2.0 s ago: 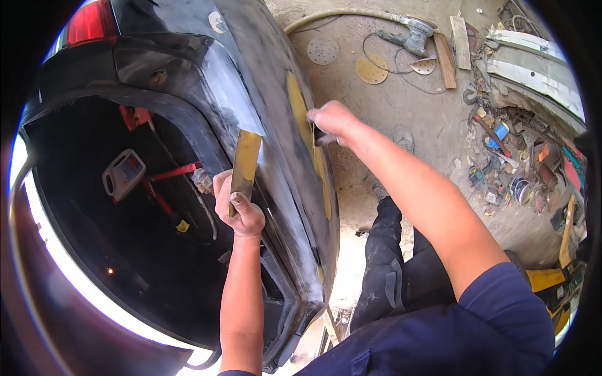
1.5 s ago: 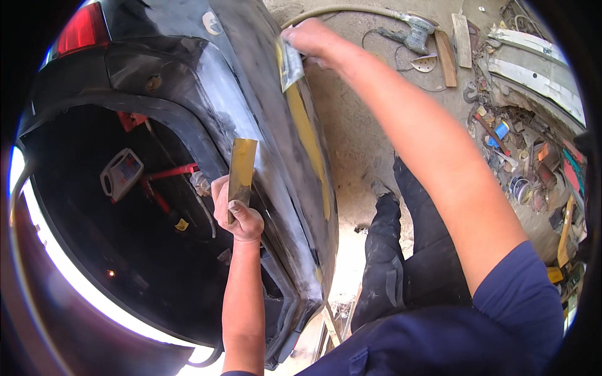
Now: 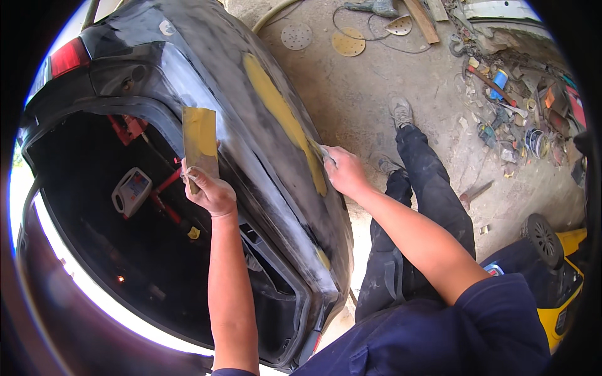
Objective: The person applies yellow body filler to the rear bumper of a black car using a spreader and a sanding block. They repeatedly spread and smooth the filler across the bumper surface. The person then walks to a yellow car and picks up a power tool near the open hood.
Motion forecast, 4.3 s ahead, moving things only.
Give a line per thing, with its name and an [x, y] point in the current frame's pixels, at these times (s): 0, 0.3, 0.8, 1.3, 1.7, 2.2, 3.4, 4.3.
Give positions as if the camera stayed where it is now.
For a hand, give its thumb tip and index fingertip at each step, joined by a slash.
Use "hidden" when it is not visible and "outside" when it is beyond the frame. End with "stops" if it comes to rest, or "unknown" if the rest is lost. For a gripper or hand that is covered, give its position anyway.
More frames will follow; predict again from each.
small metal filler spreader: [323, 153] [317, 167] [328, 171] [301, 114] [315, 148] [275, 81] [305, 130] [270, 84]
left hand: [187, 173]/[191, 143] [188, 171]/[199, 146] [193, 169]/[205, 147] [198, 171]/[200, 149] [197, 171]/[204, 149] [196, 171]/[214, 146] [193, 171]/[206, 148] [192, 168]/[201, 146]
right hand: [327, 159]/[322, 147] [322, 175]/[317, 160] [326, 160]/[328, 161] [297, 95]/[297, 105] [307, 128]/[316, 134] [262, 71]/[270, 79] [312, 138]/[302, 122] [284, 93]/[268, 80]

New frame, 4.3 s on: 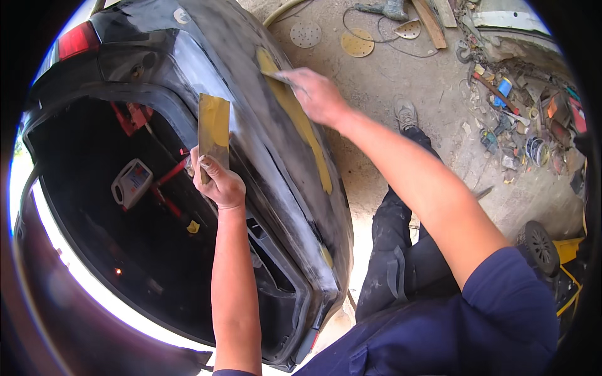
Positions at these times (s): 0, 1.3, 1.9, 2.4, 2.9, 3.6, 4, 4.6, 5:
small metal filler spreader: [281, 79] [323, 163] [391, 161] [461, 100] [293, 3] [241, 14] outside [205, 7] outside
large metal plate with yellow filler: [214, 132] [211, 131] [205, 143] [312, 175] [221, 128] [153, 158] [162, 135] stops
left hand: [201, 158]/[210, 138] [199, 154]/[205, 133] [192, 170]/[206, 152] [253, 215]/[285, 154] [190, 186]/[232, 134] [146, 171]/[158, 154] [153, 142]/[174, 133] [151, 142]/[175, 134] [154, 142]/[189, 147]
right hand: [295, 89]/[280, 76] [333, 179]/[322, 161] [404, 163]/[393, 151] [490, 177]/[441, 71] [394, 95]/outside [245, 5]/[239, 6] outside/[198, 10] [231, 0]/[205, 17] outside/[210, 8]

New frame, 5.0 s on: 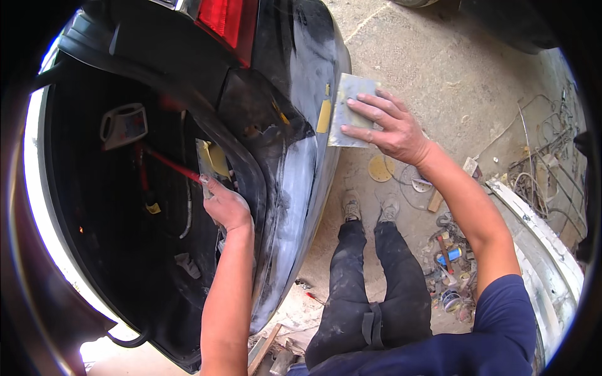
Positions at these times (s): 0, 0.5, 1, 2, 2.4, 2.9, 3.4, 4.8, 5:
small metal filler spreader: [354, 111] [347, 107] [363, 118] [352, 105] [334, 105] [350, 109] [344, 110] [346, 144] [336, 141]
large metal plate with yellow filler: [213, 164] [214, 164] [213, 163] [196, 174] [196, 169] [196, 167] [193, 166] [189, 165] [187, 165]
left hand: [203, 174]/[227, 195] [206, 175]/[223, 178] [204, 173]/[222, 169] [184, 187]/[200, 168] [185, 180]/[197, 161] [186, 177]/[197, 161] [183, 179]/[197, 162] [178, 182]/[187, 163] [177, 179]/[187, 161]
right hand: [369, 131]/[347, 128] [364, 124]/[340, 121] [374, 139]/[352, 133] [356, 113]/[341, 116] [347, 111]/[328, 117] [359, 115]/[342, 118] [357, 117]/[342, 121] [349, 135]/[341, 136] [336, 130]/[332, 133]

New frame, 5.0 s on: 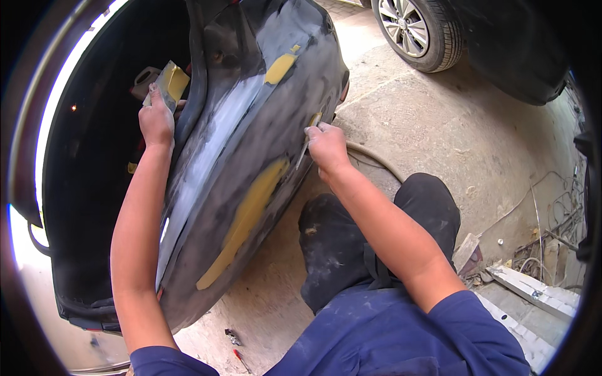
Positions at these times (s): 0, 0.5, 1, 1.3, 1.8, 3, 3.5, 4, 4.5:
small metal filler spreader: [308, 143] [352, 161] [343, 198] [340, 191] [333, 174] [319, 153] [330, 129] [325, 121] [336, 118]
large metal plate with yellow filler: [167, 87] [155, 120] [302, 208] [303, 210] [144, 124] [165, 103] stops
left hand: [153, 84]/[171, 91] [133, 154]/[152, 131] [274, 218]/[291, 203] [285, 225]/[295, 219] [125, 165]/[144, 139] [143, 110]/[160, 105] stops
right hand: [310, 128]/[305, 133] [368, 152]/[358, 149] [350, 211]/[338, 189] [357, 207]/[338, 188] [341, 163]/[331, 157] [330, 140]/[320, 140] [345, 116]/[336, 116] [324, 104]/[323, 112] [342, 105]/[338, 110]

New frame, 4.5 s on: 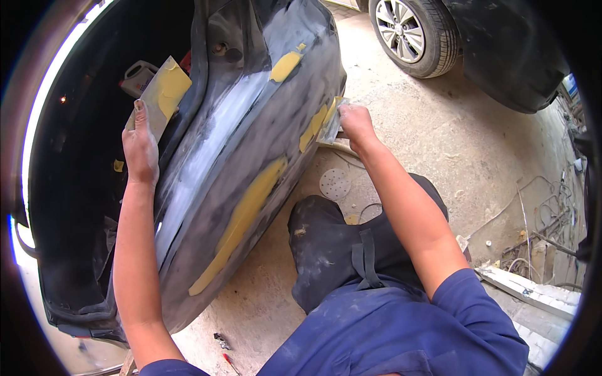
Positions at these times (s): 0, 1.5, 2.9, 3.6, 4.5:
small metal filler spreader: [332, 120] [331, 122] [335, 95] [316, 130] [309, 138]
left hand: [138, 101]/[155, 102] [141, 101]/[155, 102] [145, 99]/[165, 104] stops
right hand: [339, 107]/[334, 112] [341, 108]/[332, 112] [344, 84]/[335, 88] [322, 115]/[315, 117] [323, 122]/[315, 123]

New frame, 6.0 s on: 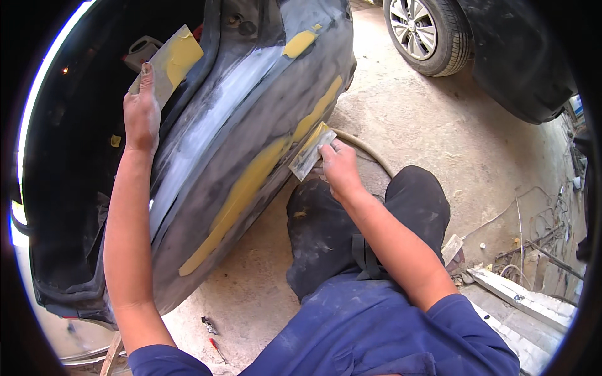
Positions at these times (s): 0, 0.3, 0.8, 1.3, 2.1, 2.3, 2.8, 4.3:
small metal filler spreader: [311, 151] [293, 149] [317, 130] [331, 118] [331, 118] [342, 105] [313, 122] [322, 121]
right hand: [318, 145]/[309, 143] [302, 141]/[299, 139] [328, 115]/[318, 119] [341, 109]/[335, 111] [340, 111]/[335, 109] [347, 97]/[344, 97] [319, 118]/[320, 103] [340, 117]/[332, 113]

